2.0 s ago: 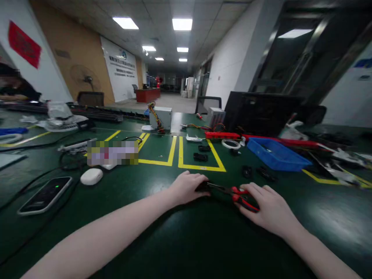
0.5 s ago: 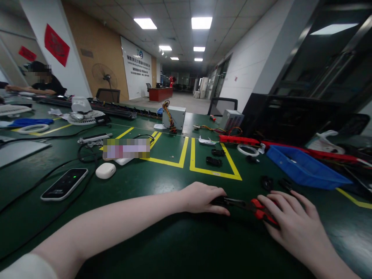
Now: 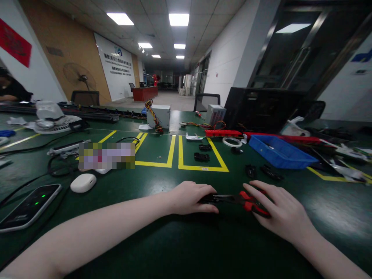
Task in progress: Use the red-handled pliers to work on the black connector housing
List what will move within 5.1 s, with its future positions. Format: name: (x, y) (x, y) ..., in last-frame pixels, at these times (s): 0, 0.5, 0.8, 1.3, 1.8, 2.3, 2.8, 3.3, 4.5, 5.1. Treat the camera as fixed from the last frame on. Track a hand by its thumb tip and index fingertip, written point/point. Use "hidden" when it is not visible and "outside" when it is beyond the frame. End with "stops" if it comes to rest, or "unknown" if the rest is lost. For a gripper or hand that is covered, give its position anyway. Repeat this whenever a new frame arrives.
red-handled pliers: (245, 201) (242, 202) (243, 203) (242, 203) (242, 205) (241, 205) (240, 205) (241, 205) (248, 202) (251, 194)
left hand: (218, 213)/(215, 197) (219, 216)/(216, 198) (219, 214)/(217, 198) (219, 213)/(215, 201) (217, 215)/(218, 196) (217, 216)/(217, 197) (217, 214)/(216, 197) (219, 214)/(215, 204) (217, 210)/(222, 199) (215, 208)/(225, 201)
right hand: (257, 201)/(243, 185) (252, 203)/(241, 191) (252, 205)/(241, 191) (252, 206)/(239, 188) (250, 208)/(242, 195) (247, 209)/(240, 196) (243, 211)/(242, 200) (245, 209)/(242, 198) (255, 204)/(248, 191) (262, 196)/(246, 180)

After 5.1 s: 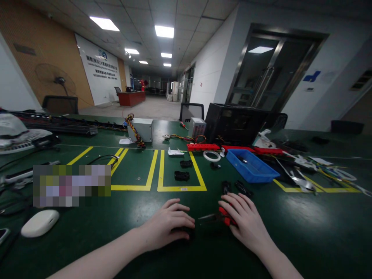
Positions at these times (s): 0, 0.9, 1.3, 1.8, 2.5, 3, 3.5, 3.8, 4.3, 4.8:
red-handled pliers: (223, 216) (212, 217) (208, 221) (204, 228) (206, 228) (203, 229) (204, 231) (203, 230) (203, 227) (210, 227)
black connector housing: (184, 229) (181, 233) (180, 237) (178, 242) (179, 237) (182, 238) (186, 242) (185, 242) (183, 239) (182, 239)
left hand: (187, 238)/(197, 229) (187, 240)/(191, 237) (185, 239)/(188, 238) (188, 258)/(190, 245) (185, 249)/(187, 237) (186, 246)/(191, 234) (190, 252)/(194, 226) (191, 253)/(194, 227) (186, 245)/(194, 222) (188, 246)/(196, 224)
right hand: (233, 217)/(219, 202) (209, 220)/(212, 216) (201, 221)/(208, 220) (208, 217)/(207, 221) (210, 216)/(211, 222) (204, 219)/(211, 226) (204, 219)/(211, 226) (204, 221)/(211, 227) (204, 218)/(211, 227) (207, 226)/(210, 224)

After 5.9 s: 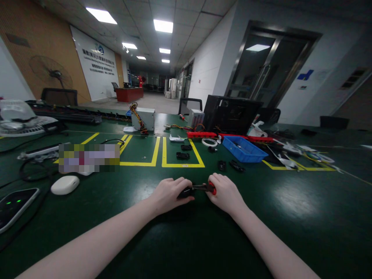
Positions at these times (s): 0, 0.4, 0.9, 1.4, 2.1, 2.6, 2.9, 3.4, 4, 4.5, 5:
left hand: (191, 198)/(191, 187) (191, 200)/(190, 191) (190, 201)/(191, 188) (192, 202)/(196, 187) (192, 202)/(200, 187) (193, 202)/(195, 183) (192, 200)/(196, 185) (191, 197)/(193, 186) (189, 196)/(192, 184) (191, 198)/(193, 185) (188, 194)/(193, 176)
right hand: (207, 186)/(210, 188) (209, 187)/(211, 188) (208, 189)/(209, 188) (208, 190)/(208, 190) (209, 191)/(209, 191) (207, 184)/(209, 187) (201, 191)/(202, 182) (207, 195)/(203, 176) (212, 189)/(210, 182) (211, 189)/(211, 182) (211, 189)/(213, 183)

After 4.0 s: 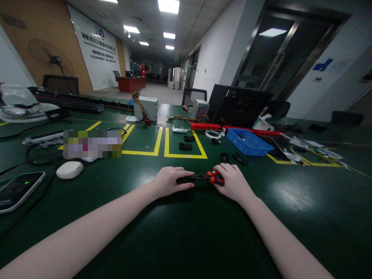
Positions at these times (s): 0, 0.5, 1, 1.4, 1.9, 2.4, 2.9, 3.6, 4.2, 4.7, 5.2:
left hand: (192, 185)/(195, 174) (193, 187)/(196, 174) (190, 183)/(196, 166) (192, 185)/(196, 169) (193, 187)/(197, 170) (188, 183)/(195, 167) (193, 183)/(195, 171) (193, 184)/(198, 172) (192, 186)/(196, 175) (191, 184)/(198, 173) (190, 183)/(198, 172)

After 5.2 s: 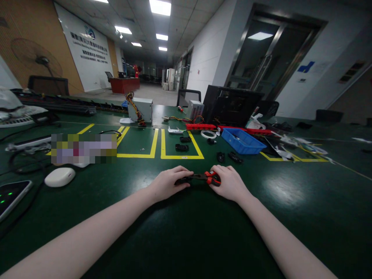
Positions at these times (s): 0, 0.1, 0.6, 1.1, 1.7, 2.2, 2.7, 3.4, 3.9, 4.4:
left hand: (188, 184)/(195, 173) (188, 184)/(195, 172) (187, 183)/(192, 175) (185, 182)/(191, 174) (188, 180)/(192, 167) (191, 183)/(186, 175) (190, 184)/(188, 174) (190, 181)/(189, 179) (190, 184)/(187, 176) (190, 181)/(189, 180)
right hand: (209, 181)/(211, 176) (210, 181)/(212, 176) (210, 181)/(211, 176) (210, 179)/(211, 173) (210, 177)/(211, 167) (205, 182)/(212, 170) (205, 181)/(210, 173) (204, 182)/(209, 176) stops

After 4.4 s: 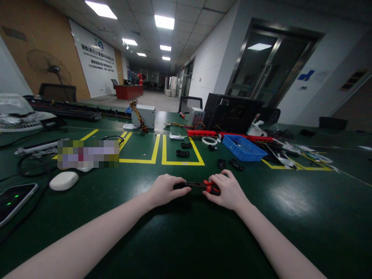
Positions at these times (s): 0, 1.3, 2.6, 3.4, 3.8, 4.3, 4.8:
left hand: (189, 188)/(189, 187) (188, 193)/(184, 186) (188, 188)/(193, 171) (188, 187)/(192, 173) (188, 189)/(189, 174) (190, 193)/(188, 177) (189, 191)/(190, 182)
right hand: (204, 190)/(210, 185) (203, 191)/(209, 183) (204, 187)/(210, 180) (204, 187)/(211, 179) (203, 188)/(210, 181) (204, 189)/(210, 180) (209, 186)/(209, 175)

